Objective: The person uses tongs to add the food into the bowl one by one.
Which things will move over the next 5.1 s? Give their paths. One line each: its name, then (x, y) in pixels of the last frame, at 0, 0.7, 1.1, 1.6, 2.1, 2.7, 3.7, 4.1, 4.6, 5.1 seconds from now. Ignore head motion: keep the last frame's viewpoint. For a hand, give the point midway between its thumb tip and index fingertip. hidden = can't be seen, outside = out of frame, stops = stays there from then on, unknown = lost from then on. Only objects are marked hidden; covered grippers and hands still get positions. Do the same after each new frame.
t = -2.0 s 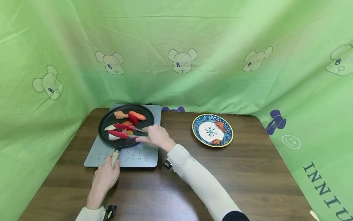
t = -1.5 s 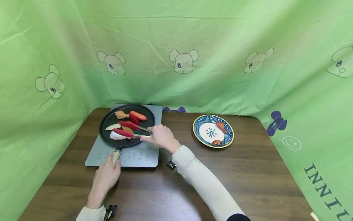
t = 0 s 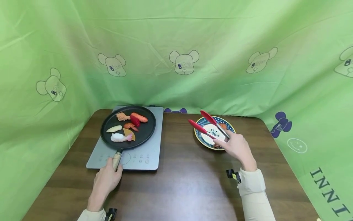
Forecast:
red-tipped metal tongs: (212, 129) (228, 131) (231, 133) (231, 134) (230, 134) (230, 136) (227, 133) (227, 133) (227, 130) (227, 127)
orange-brown chicken piece: (223, 127) (223, 127) (223, 127) (223, 127) (223, 127) (220, 129) (215, 125) (215, 125) (215, 123) (214, 118)
right hand: (222, 137) (239, 137) (242, 139) (241, 141) (239, 143) (238, 142) (237, 138) (237, 138) (238, 136) (237, 134)

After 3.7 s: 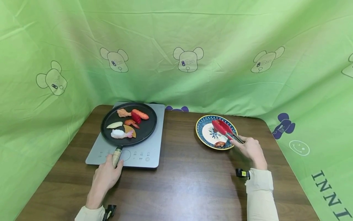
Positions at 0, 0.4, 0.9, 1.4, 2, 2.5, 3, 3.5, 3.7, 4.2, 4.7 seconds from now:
red-tipped metal tongs: (229, 133) (229, 132) (229, 130) (229, 127) (223, 124) (211, 123) (198, 121) (183, 120) (177, 119) (166, 118) (159, 119)
orange-brown chicken piece: (218, 125) (217, 124) (217, 122) (216, 117) (210, 112) (196, 111) (183, 110) (167, 110) (162, 109) (150, 109) (143, 110)
right hand: (239, 138) (239, 138) (240, 137) (239, 134) (234, 132) (221, 132) (208, 131) (194, 129) (189, 128) (177, 129) (170, 129)

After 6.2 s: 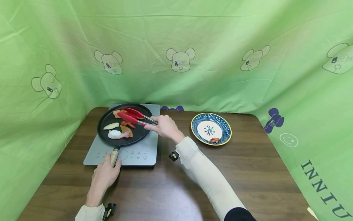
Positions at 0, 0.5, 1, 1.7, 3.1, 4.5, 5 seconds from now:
red-tipped metal tongs: (138, 118) (137, 118) (135, 120) (134, 119) (179, 117) (228, 135) (231, 138)
orange-brown chicken piece: (124, 113) (123, 114) (122, 116) (118, 120) stops
right hand: (150, 122) (148, 121) (145, 123) (142, 122) (192, 128) (240, 138) (245, 139)

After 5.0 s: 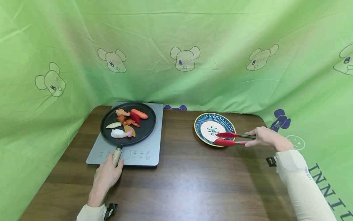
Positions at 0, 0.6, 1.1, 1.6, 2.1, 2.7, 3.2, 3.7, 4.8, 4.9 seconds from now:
red-tipped metal tongs: (235, 139) (234, 138) (234, 137) (235, 137) (234, 133) (232, 131) (225, 128) (216, 127) (192, 125) (189, 124)
small dark brown meat piece: (218, 141) (218, 141) (219, 136) (219, 133) (217, 127) (216, 122) (210, 118) (201, 117) (176, 115) (173, 115)
right hand: (250, 141) (248, 139) (247, 141) (246, 140) (246, 140) (243, 140) (235, 138) (226, 137) (203, 136) (199, 136)

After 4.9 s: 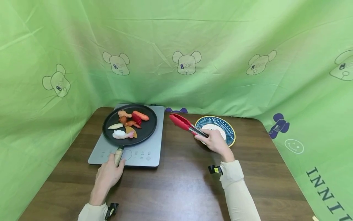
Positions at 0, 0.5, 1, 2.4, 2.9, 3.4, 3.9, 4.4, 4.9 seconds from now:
red-tipped metal tongs: (190, 126) (177, 125) (165, 125) (149, 120) (144, 119) (144, 118) (142, 118) (145, 116) (164, 115)
small dark brown meat piece: (174, 117) (161, 117) (149, 118) (135, 114) (131, 113) (131, 113) (130, 114) (132, 118) (132, 118)
right hand: (200, 137) (187, 137) (177, 135) (160, 129) (154, 127) (153, 124) (152, 123) (157, 122) (174, 126)

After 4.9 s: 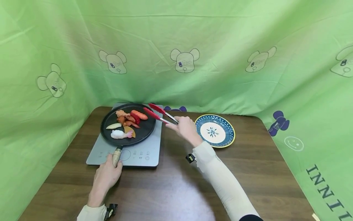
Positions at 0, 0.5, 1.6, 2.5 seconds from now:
red-tipped metal tongs: (162, 115) (186, 118) (224, 137) hidden
right hand: (173, 125) (199, 131) (235, 151) unknown

